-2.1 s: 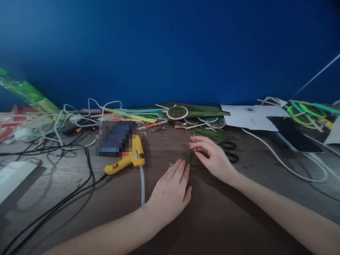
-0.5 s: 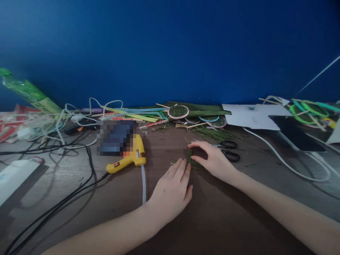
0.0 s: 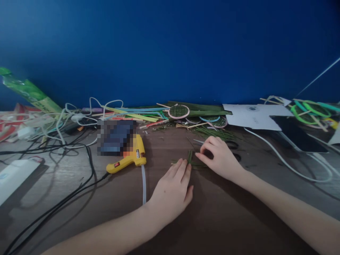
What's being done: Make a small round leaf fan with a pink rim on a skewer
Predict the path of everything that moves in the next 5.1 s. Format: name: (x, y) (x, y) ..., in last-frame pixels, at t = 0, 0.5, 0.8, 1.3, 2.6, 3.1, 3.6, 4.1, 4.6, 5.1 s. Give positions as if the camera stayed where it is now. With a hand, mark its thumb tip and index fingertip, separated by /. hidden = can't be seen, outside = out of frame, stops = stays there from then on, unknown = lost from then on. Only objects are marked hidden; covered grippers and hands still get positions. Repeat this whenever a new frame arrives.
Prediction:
thin green leaf strip: (193, 151) (193, 147) (191, 145) (192, 144) (190, 144) (189, 147) stops
right hand: (198, 153)/(204, 156) (201, 151)/(203, 155) (199, 152)/(201, 157) (201, 149)/(204, 152) (200, 148)/(199, 151) stops

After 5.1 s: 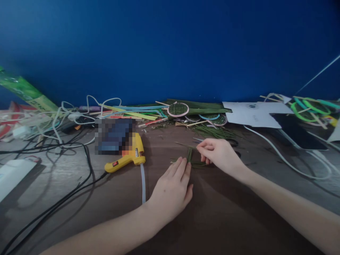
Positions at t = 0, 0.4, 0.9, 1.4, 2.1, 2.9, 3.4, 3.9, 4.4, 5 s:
thin green leaf strip: (188, 147) (188, 147) (189, 148) (189, 149) (189, 152) (187, 158) (187, 159) (188, 159) (188, 159) hidden
right hand: (199, 149)/(198, 152) (198, 151)/(198, 155) (202, 151)/(202, 156) (201, 152)/(202, 157) (197, 152)/(198, 158) (198, 159)/(199, 164) (196, 159)/(195, 160) (196, 159)/(195, 161) (196, 159)/(194, 161) (212, 135)/(208, 136)

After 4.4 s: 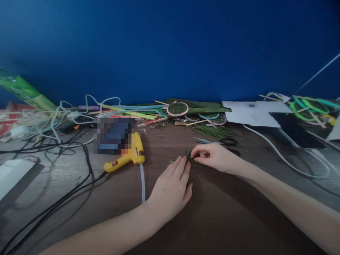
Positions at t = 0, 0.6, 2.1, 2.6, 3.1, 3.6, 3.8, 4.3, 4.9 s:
thin green leaf strip: hidden hidden (214, 123) (201, 148) (208, 154) (207, 159) (207, 159) (206, 161) (206, 163)
left hand: (188, 183)/(190, 164) (188, 183)/(190, 164) (188, 183)/(191, 165) (195, 186)/(190, 165) (199, 189)/(192, 164) (198, 186)/(192, 164) stops
right hand: (196, 158)/(193, 160) (211, 135)/(208, 136) (220, 124)/(221, 120) (204, 150)/(198, 150) (206, 159)/(204, 161) (209, 162)/(208, 163) (208, 161)/(208, 162) (208, 162)/(208, 164) (207, 163)/(207, 164)

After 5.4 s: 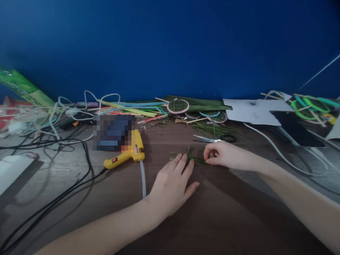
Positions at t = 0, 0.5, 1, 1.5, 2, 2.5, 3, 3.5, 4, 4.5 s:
thin green leaf strip: (206, 160) (206, 160) (208, 157) (206, 162) (203, 165) (199, 164) (197, 165) (197, 162) (197, 167) (192, 164)
left hand: (197, 183)/(193, 162) (196, 182)/(194, 162) (196, 183)/(193, 162) (196, 182)/(193, 162) (196, 183)/(193, 162) (195, 183)/(193, 163) (194, 182)/(193, 163) (194, 182)/(197, 165) (193, 191)/(199, 171) (194, 192)/(192, 176)
right hand: (207, 162)/(208, 162) (206, 160)/(208, 162) (202, 162)/(205, 162) (200, 159)/(200, 160) (199, 166)/(196, 160) (197, 167)/(196, 153) (195, 172)/(194, 152) (195, 171)/(197, 154) (198, 152)/(199, 150) (193, 152)/(197, 149)

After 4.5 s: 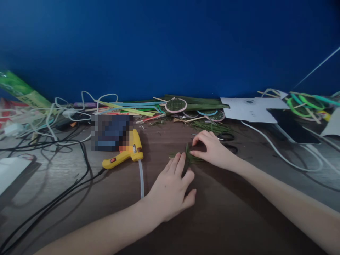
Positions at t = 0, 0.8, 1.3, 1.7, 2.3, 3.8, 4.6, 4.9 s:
left hand: (192, 191)/(190, 174) (187, 180)/(190, 166) (184, 175)/(189, 164) (175, 161)/(184, 153) (182, 151)/(191, 150) (183, 154)/(191, 151) (190, 153)/(190, 156) (190, 153)/(188, 156)
right hand: (192, 151)/(195, 147) (190, 150)/(194, 146) (196, 157)/(193, 161) (197, 157)/(195, 161) (197, 157)/(195, 161) (195, 164)/(197, 163) (205, 159)/(203, 157) (200, 154)/(203, 158)

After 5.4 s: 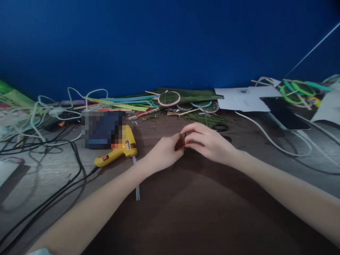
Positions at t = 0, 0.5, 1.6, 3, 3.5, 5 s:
left hand: (182, 149)/(185, 148) (182, 151)/(186, 147) (179, 152)/(185, 148) (176, 151)/(177, 151) stops
right hand: (187, 143)/(187, 148) (187, 141)/(184, 141) (187, 147)/(189, 149) (189, 153)/(190, 154) stops

